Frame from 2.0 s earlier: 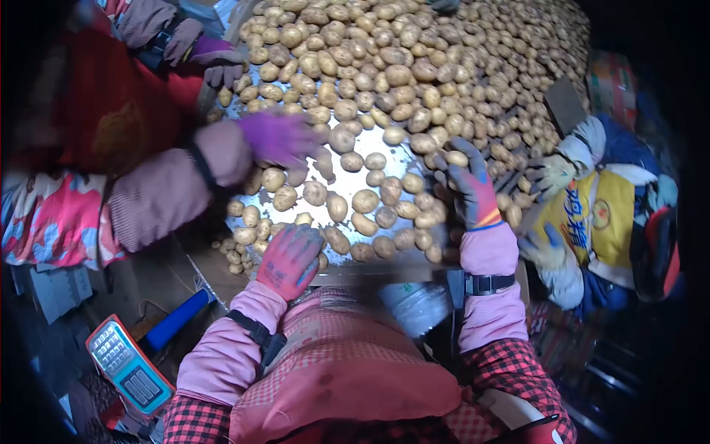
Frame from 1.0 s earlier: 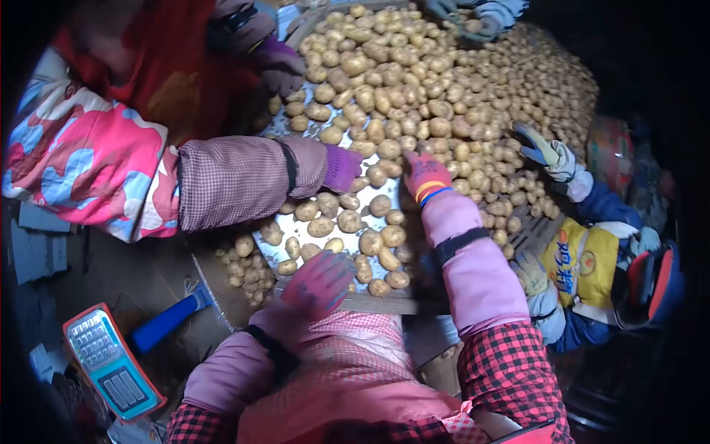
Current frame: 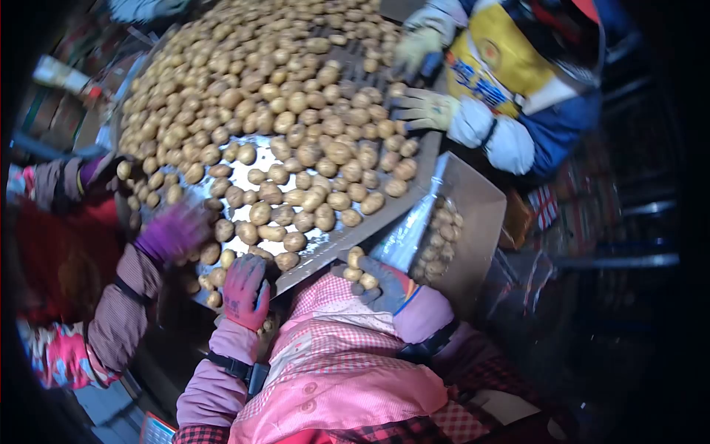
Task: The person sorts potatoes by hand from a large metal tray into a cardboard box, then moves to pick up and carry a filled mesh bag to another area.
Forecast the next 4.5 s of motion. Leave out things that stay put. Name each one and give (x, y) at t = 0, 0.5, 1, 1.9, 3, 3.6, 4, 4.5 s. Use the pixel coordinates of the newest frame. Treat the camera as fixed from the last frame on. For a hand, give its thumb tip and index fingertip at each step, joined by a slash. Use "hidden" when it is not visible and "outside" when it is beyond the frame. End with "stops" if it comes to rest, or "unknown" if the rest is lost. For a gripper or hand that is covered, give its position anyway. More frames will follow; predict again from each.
round yellow potato: hidden hidden hidden (265, 246) (401, 223) hidden hidden hidden
left hand: (264, 286)/(262, 263) (305, 275)/(313, 256) (250, 291)/(237, 265) (259, 284)/(223, 235) (254, 270)/(259, 252) (285, 329)/(283, 307) (286, 314)/(291, 293) (271, 290)/(279, 279)
right hand: (361, 259)/(343, 258) (543, 279)/(541, 270) (411, 209)/(430, 174) (260, 227)/(266, 248) (398, 235)/(390, 218) (253, 193)/(261, 172) (275, 240)/(267, 210) (293, 211)/(291, 190)

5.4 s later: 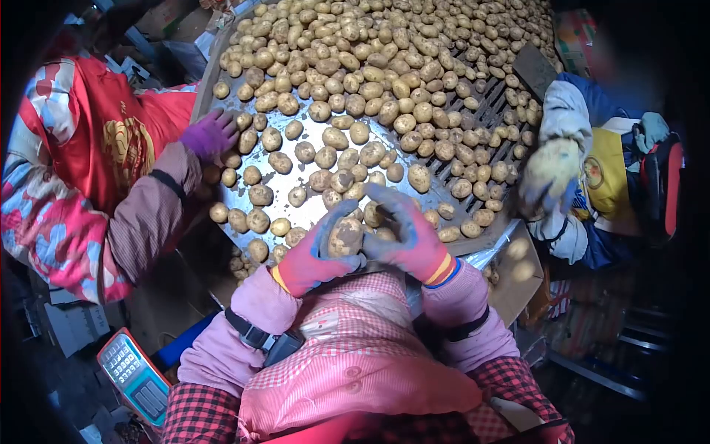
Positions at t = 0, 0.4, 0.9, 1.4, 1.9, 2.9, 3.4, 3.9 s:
large muddy potato: (346, 236) (345, 267) (351, 264) (358, 232) (308, 262) (391, 280) (411, 290) (502, 305)
pale oval potato: hidden (371, 185) (371, 185) (371, 185) (330, 161) (568, 310) hidden hidden
left hand: (357, 268)/(357, 209) (352, 298)/(362, 248) (367, 291)/(374, 258) (367, 251)/(356, 222) (326, 281)/(309, 246) (399, 304)/(397, 263) (404, 319)/(414, 268) (355, 282)/(360, 252)
right hand: (367, 243)/(371, 194) (353, 285)/(343, 233) (350, 276)/(352, 242) (383, 192)/(382, 177) (328, 179)/(330, 147) (548, 310)/(564, 311) (424, 296)/(424, 266) (514, 295)/(511, 285)

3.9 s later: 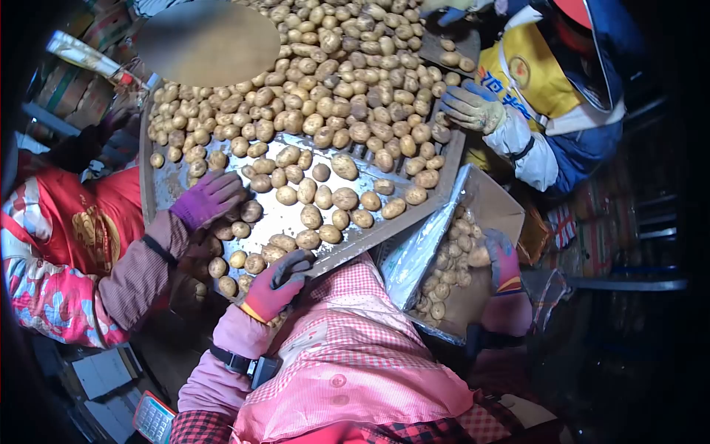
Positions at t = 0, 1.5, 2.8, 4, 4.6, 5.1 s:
round yellow potato: hidden hidden (434, 289) (548, 358) hidden hidden
left hand: (303, 284)/(302, 255) (282, 272)/(286, 257) (327, 331)/(326, 313) (411, 365)/(421, 350) (360, 313)/(365, 299) (376, 333)/(381, 329)
right hand: (487, 239)/(482, 231) (617, 297)/(621, 277) (439, 289)/(425, 291) (554, 364)/(552, 353) (458, 376)/(459, 372) (408, 428)/(406, 427)

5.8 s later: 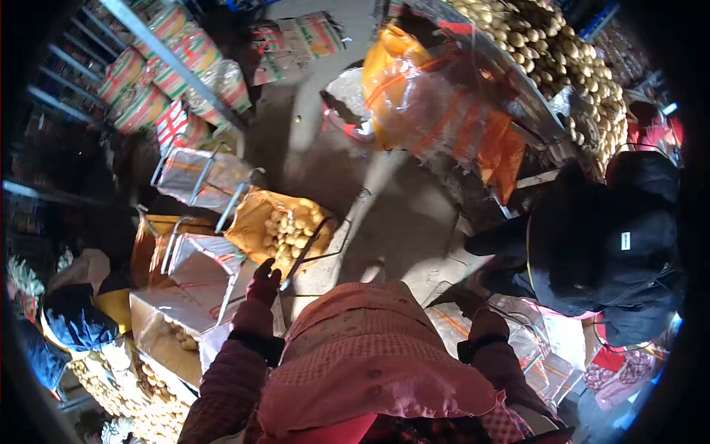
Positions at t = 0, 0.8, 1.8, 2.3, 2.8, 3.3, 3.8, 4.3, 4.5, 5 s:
left hand: (279, 273)/(272, 261) (314, 202)/(313, 195) (222, 157)/(209, 165) (206, 170)/(206, 179) (200, 165)/(192, 181) (199, 166)/(198, 186) (187, 152)/(193, 166) (161, 151)/(175, 164) (158, 166)/(175, 174) (161, 198)/(176, 192)
right hand: (449, 296)/(451, 297) (479, 224)/(476, 231) (366, 72)/(366, 78) (275, 57)/(278, 59) (221, 76)/(226, 78) (169, 125)/(172, 125) (153, 172)/(157, 172) (135, 183)/(138, 184) (144, 193)/(147, 195) (132, 207)/(135, 208)

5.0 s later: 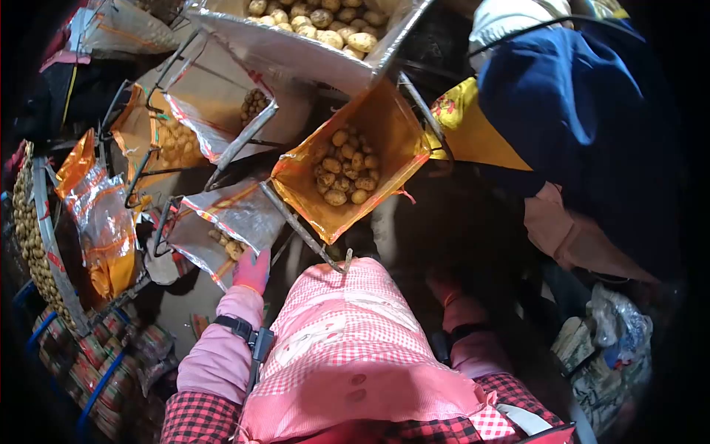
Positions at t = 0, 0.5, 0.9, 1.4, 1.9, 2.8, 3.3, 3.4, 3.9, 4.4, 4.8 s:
pale oval potato: hidden hidden hidden hidden hidden hidden hidden (329, 163) (239, 256) hidden hidden
left hand: (267, 252)/(254, 248) (266, 249)/(255, 249) (263, 253)/(255, 249) (256, 259)/(248, 255) (262, 253)/(254, 249) (256, 247)/(247, 238) (253, 250)/(240, 241) (251, 253)/(236, 242) (240, 277)/(226, 235) (218, 275)/(216, 270) (246, 266)/(233, 256)
right hand: (424, 282)/(428, 276) (400, 252)/(403, 245) (410, 241)/(409, 235) (423, 249)/(423, 243) (362, 205)/(358, 186) (331, 142)/(334, 134) (335, 166)/(341, 164) (332, 172)/(335, 173) (283, 247)/(259, 204) (395, 242)/(390, 222) (405, 248)/(402, 231)

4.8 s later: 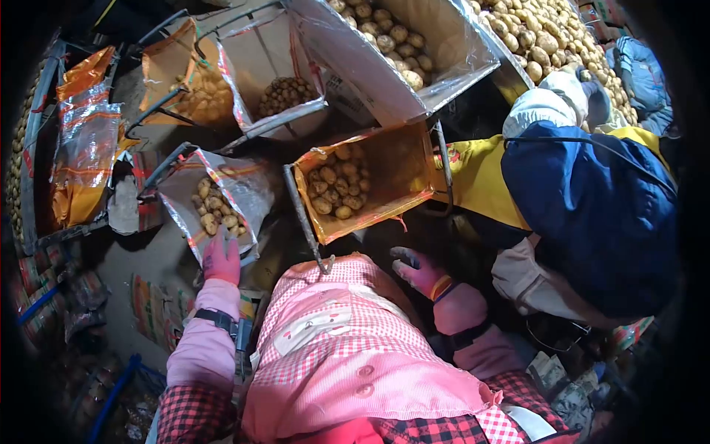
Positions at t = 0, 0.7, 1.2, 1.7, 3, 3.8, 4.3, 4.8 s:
left hand: (233, 241)/(222, 226) (236, 243)/(228, 232) (238, 239)/(229, 232) (172, 282)/(170, 273) (142, 248)/(145, 230) (121, 190)/(127, 187) (87, 191)/(93, 193) (68, 151)/(74, 152)
right hand: (393, 265)/(391, 251) (370, 255)/(367, 247) (354, 247)/(355, 238) (339, 265)/(342, 261) (245, 308)/(256, 302) (268, 308)/(274, 303) (207, 215)/(222, 208) (200, 100)/(205, 100)

